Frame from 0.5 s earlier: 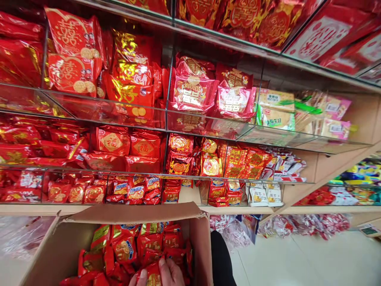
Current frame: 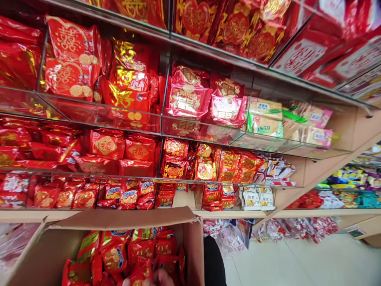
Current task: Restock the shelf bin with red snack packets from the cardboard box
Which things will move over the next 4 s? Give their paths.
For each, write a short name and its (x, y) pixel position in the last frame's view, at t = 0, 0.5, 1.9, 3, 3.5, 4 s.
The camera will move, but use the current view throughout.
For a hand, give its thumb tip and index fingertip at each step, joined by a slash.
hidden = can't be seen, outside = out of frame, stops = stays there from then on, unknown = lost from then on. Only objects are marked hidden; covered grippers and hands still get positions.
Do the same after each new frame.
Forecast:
red snack packet: hidden (196, 245) (187, 189) (184, 193) hidden hidden

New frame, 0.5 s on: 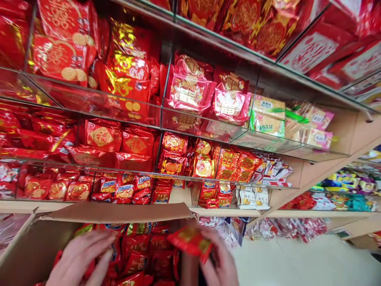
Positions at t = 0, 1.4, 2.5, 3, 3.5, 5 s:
red snack packet: (190, 241) (183, 185) (180, 189) hidden hidden hidden
left hand: (109, 245)/(116, 230) (115, 218)/(114, 220) (113, 217)/(113, 215) (112, 215)/(111, 215) (111, 216)/(112, 215) (108, 267)/(116, 243)
right hand: (208, 238)/(207, 224) (190, 179)/(188, 176) (178, 184)/(180, 181) unknown

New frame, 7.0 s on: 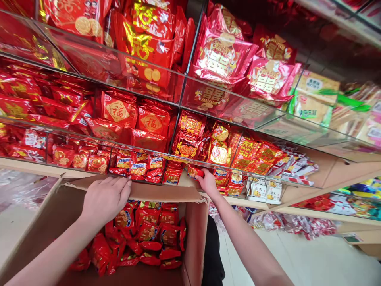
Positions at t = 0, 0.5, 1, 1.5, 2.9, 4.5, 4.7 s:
red snack packet: (195, 172) (189, 169) (188, 169) (188, 170) (188, 176) hidden hidden
red snack packet: hidden hidden hidden hidden (140, 239) (188, 170) (189, 170)
left hand: (131, 184)/(126, 188) (129, 185)/(125, 187) (130, 184)/(126, 187) (131, 184)/(127, 186) (128, 231)/(129, 242) unknown
right hand: (197, 177)/(199, 171) (191, 171)/(194, 172) (187, 174)/(191, 176) (187, 176)/(191, 177) (157, 231)/(152, 228) (190, 172)/(192, 171) (190, 174)/(193, 171)

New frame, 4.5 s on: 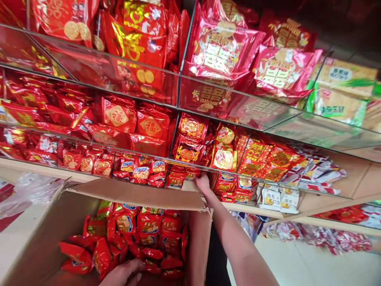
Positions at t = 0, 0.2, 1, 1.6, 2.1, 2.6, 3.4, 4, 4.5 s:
red snack packet: (151, 253) (151, 254) (158, 241) (150, 260) (150, 268) (208, 221) (192, 177) (192, 180) (190, 186)
right hand: (195, 175)/(198, 174) (195, 177)/(198, 174) (209, 244)/(206, 237) (166, 242)/(164, 254) (174, 245)/(174, 261) (218, 230)/(221, 217) (194, 179)/(199, 174) (196, 178)/(199, 177) (221, 205)/(214, 206)

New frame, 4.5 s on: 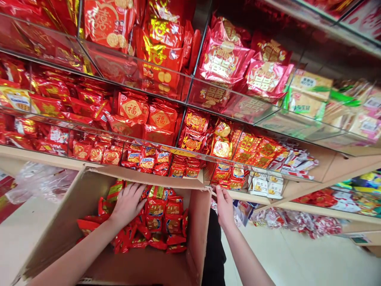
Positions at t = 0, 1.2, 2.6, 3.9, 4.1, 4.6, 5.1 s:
red snack packet: hidden (161, 231) (191, 174) stops
left hand: (144, 199)/(148, 188) (150, 215)/(150, 229) (144, 183)/(140, 182) (145, 183)/(140, 182) (145, 183)/(140, 181) (145, 183)/(140, 181) (145, 185)/(139, 185)
right hand: (218, 187)/(212, 189) (177, 214)/(171, 224) (193, 176)/(198, 171) (187, 176)/(199, 162) (188, 172)/(195, 160) (183, 174)/(187, 162) (213, 210)/(208, 210)

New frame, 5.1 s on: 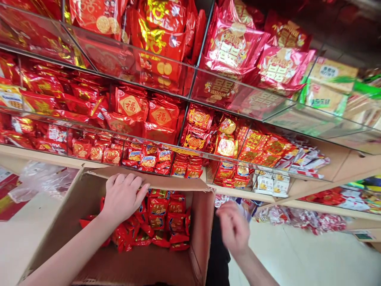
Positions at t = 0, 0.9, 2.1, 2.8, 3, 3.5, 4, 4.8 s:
red snack packet: hidden (159, 230) (221, 200) (206, 164) (205, 164) (204, 165) (205, 166) (208, 169)
left hand: (146, 185)/(141, 184) (147, 204)/(151, 192) (161, 219)/(171, 201) (144, 186)/(143, 182) (145, 187)/(144, 182) (145, 186)/(143, 182) (144, 186)/(143, 183) (145, 189)/(143, 184)
right hand: (218, 212)/(213, 212) (166, 226)/(166, 220) (218, 206)/(226, 193) (209, 167)/(208, 165) (200, 168)/(203, 167) (201, 172)/(203, 169) unknown

